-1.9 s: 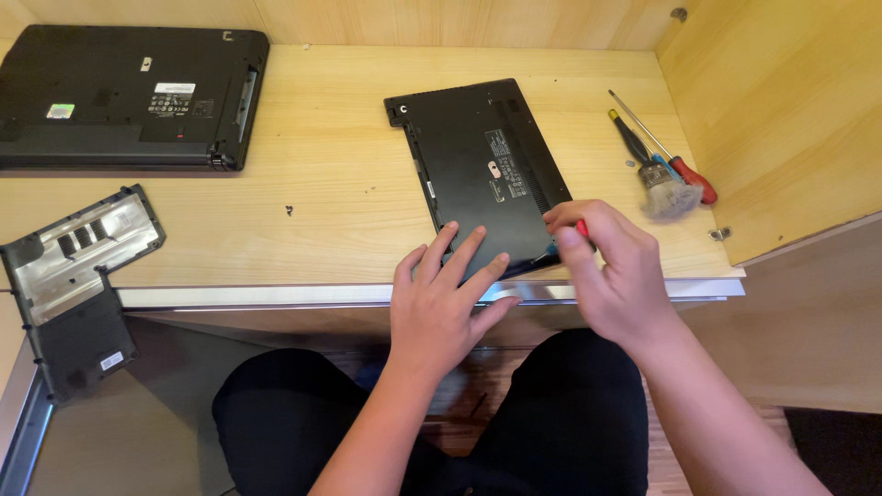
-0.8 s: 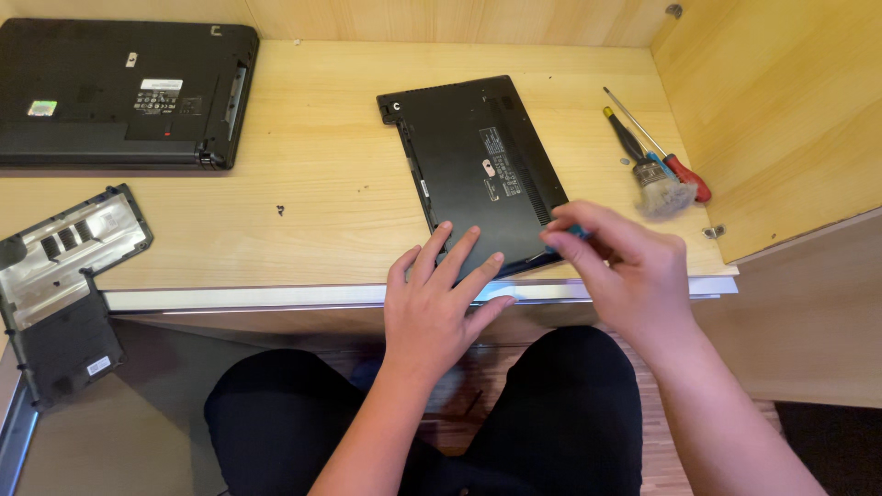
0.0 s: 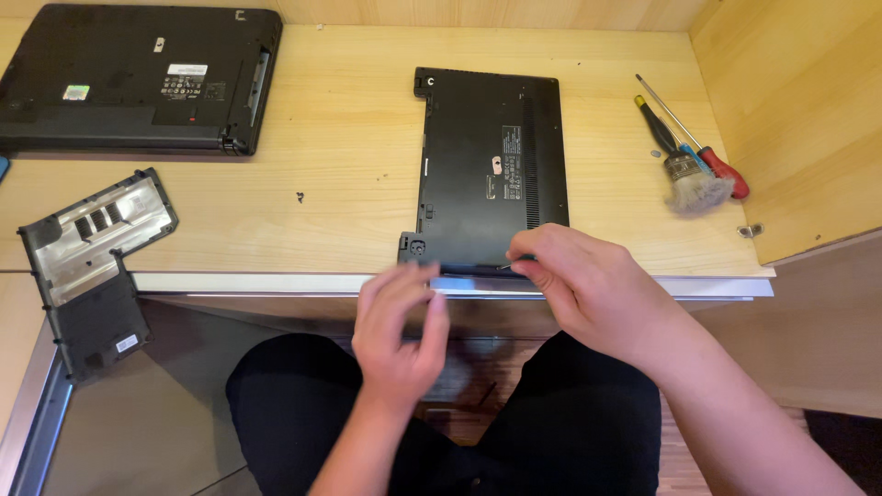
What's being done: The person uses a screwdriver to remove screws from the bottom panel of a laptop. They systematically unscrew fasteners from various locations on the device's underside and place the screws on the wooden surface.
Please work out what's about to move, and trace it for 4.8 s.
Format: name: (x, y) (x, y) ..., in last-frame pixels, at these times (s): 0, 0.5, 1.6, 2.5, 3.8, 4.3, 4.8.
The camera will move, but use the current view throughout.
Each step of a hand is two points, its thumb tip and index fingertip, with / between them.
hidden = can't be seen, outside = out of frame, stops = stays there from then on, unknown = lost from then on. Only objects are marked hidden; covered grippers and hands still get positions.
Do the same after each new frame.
blue screwdriver with red cap: (521, 259) (527, 239) (512, 235) (545, 245) (641, 264) (639, 265) (633, 264)
left hand: (443, 296)/(446, 297) (499, 252)/(457, 166) (496, 250)/(450, 200) (496, 251)/(449, 202) (495, 249)/(451, 207) stops
right hand: (522, 261)/(509, 255) (512, 245)/(522, 245) (500, 248)/(484, 216) (541, 232)/(571, 242) (660, 242)/(672, 255) (656, 245)/(668, 257) (647, 243)/(662, 253)

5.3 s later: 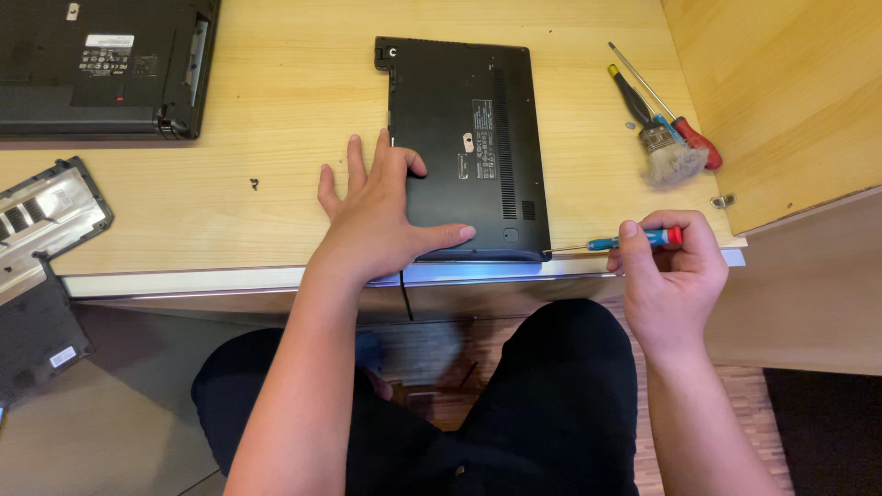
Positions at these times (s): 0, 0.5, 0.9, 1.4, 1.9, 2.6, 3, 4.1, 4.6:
blue screwdriver with red cap: (612, 244) (619, 270) (625, 329) (636, 361) (638, 393) (657, 363) (616, 252) (595, 227) (589, 232)
left hand: (471, 232)/(423, 192) (484, 250)/(449, 188) (553, 357)/(549, 332) (533, 360)/(536, 355) (533, 348)/(525, 352) (555, 353)/(526, 313) (529, 277)/(536, 251) (520, 266)/(534, 251) (517, 267)/(535, 251)
right hand: (628, 221)/(641, 233) (645, 254)/(647, 260) (663, 319)/(655, 311) (676, 360)/(676, 343) (665, 410)/(679, 382) (704, 367)/(697, 345) (633, 237)/(636, 241) (582, 231)/(579, 199) (579, 239)/(561, 190)

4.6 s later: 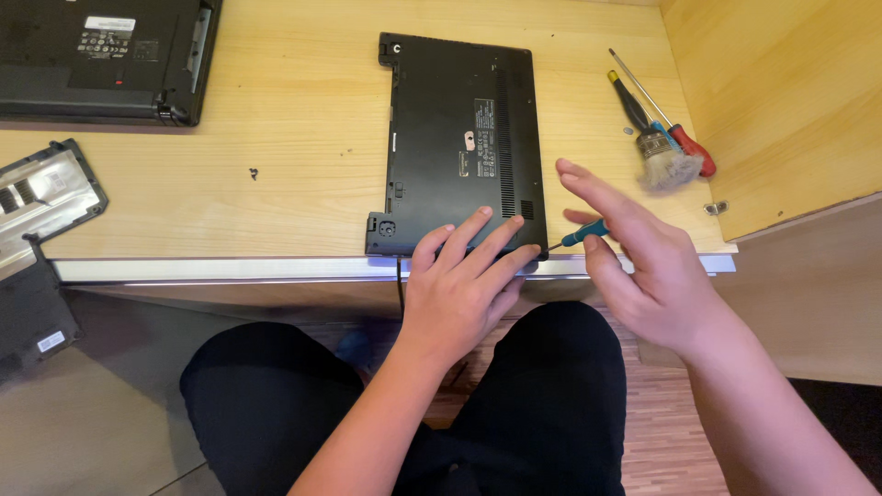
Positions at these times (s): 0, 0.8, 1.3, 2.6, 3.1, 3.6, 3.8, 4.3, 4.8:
small black laptop: (464, 146) (464, 146) (464, 146) (464, 146) (464, 146) (464, 146) (464, 146) (478, 160) (510, 170)
blue screwdriver with red cap: (586, 231) (576, 230) (574, 229) hidden (563, 238) (551, 245) (608, 214) (538, 301) (556, 309)
left hand: (513, 265)/(532, 250) (511, 266)/(531, 250) (512, 264)/(531, 250) (508, 259)/(529, 248) (507, 266)/(529, 250) (516, 276)/(529, 251) (481, 276)/(483, 233) (459, 290)/(412, 235) (393, 286)/(365, 245)
right hand: (576, 238)/(560, 189) (571, 237)/(541, 188) (553, 231)/(552, 211) (533, 224)/(614, 241) (557, 247)/(595, 243) (550, 231)/(554, 238) (594, 220)/(574, 191) (508, 275)/(529, 235) (514, 307)/(540, 235)

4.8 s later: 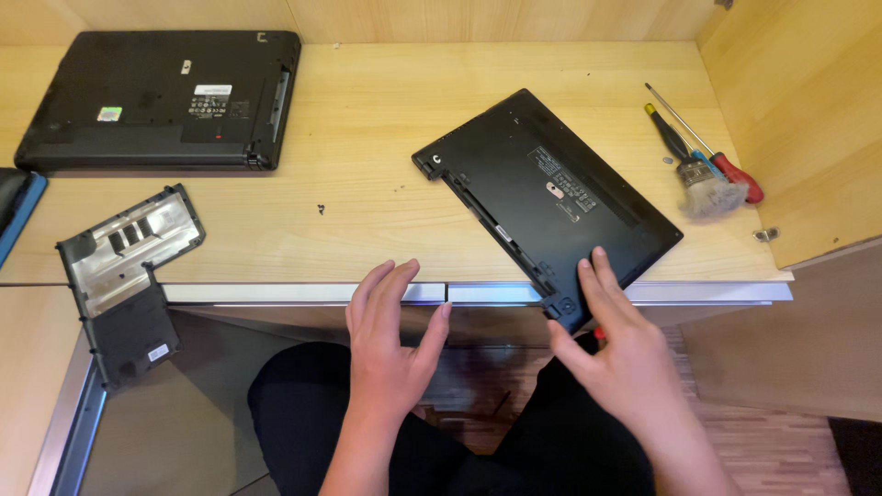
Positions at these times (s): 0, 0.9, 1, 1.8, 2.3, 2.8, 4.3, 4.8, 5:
blue screwdriver with red cap: (599, 333) (674, 325) (679, 320) hidden hidden hidden (619, 489) (626, 487) (625, 483)
left hand: (444, 309)/(419, 271) (458, 263)/(422, 216) (455, 278)/(421, 235) (296, 216)/(305, 205) (309, 209)/(318, 210) (279, 199)/(285, 200) outside/(456, 454) (512, 494)/(459, 451) (512, 492)/(456, 450)
right hand: (558, 331)/(581, 262) (628, 312)/(641, 265) (635, 305)/(644, 261) (674, 242)/(667, 213) (673, 240)/(670, 211) (673, 242)/(672, 212) (698, 462)/outside (776, 458)/outside (788, 475)/outside

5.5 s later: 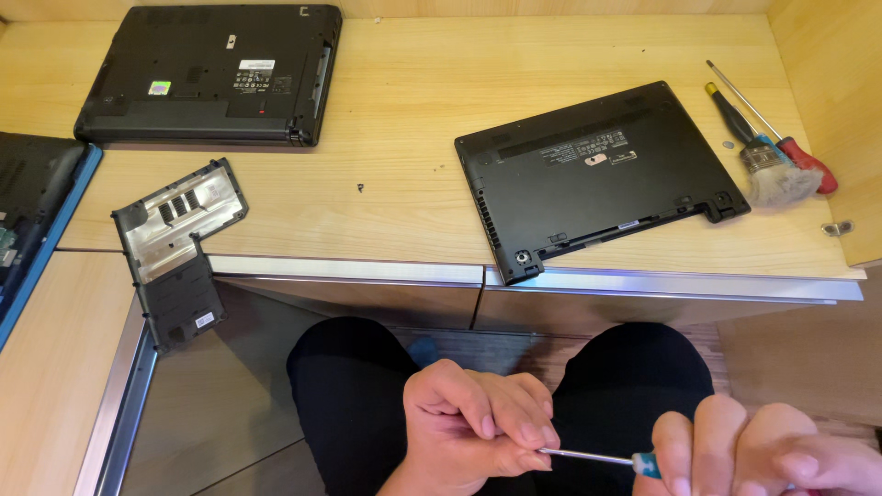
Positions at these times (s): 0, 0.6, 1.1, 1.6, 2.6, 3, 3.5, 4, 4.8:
blue screwdriver with red cap: (645, 464) (680, 437) (663, 304) (560, 242) (566, 280) (556, 261) (544, 249) (525, 247) (538, 256)
tiny black screw: (542, 451) (542, 436) (557, 321) hidden hidden hidden hidden hidden hidden
left hand: (541, 468)/(481, 428) (548, 447)/(483, 425) (495, 255)/(476, 210) (511, 249)/(461, 200) (510, 245)/(460, 207) stops
right hand: outside/(794, 483) (736, 472)/(746, 410) (717, 298)/(723, 261) (547, 251)/(551, 216) (542, 291)/(552, 282) (535, 282)/(541, 259) (504, 265)/(507, 238) (526, 248)/(505, 210) (507, 264)/(503, 244)

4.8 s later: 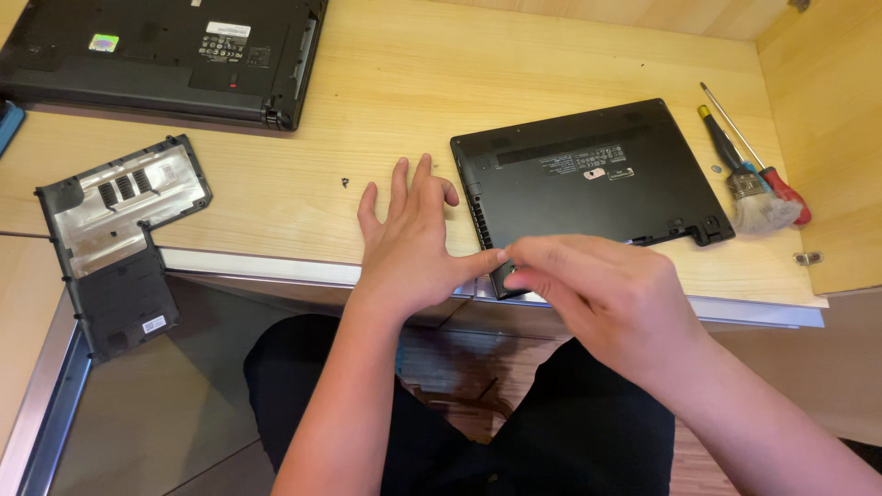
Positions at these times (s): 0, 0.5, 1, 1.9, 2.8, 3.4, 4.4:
blue screwdriver with red cap: (546, 276) (550, 280) (588, 259) (620, 350) (573, 275) hidden (520, 262)
left hand: (502, 257)/(454, 214) (504, 257)/(454, 212) (504, 255)/(456, 216) (501, 299)/(494, 282) (495, 299)/(498, 266) (501, 299)/(494, 266) (495, 298)/(491, 271)
right hand: (515, 283)/(514, 263) (519, 279)/(547, 275) (565, 256)/(604, 249) (611, 328)/(617, 301) (547, 277)/(568, 263) (495, 255)/(545, 251) (508, 273)/(493, 251)

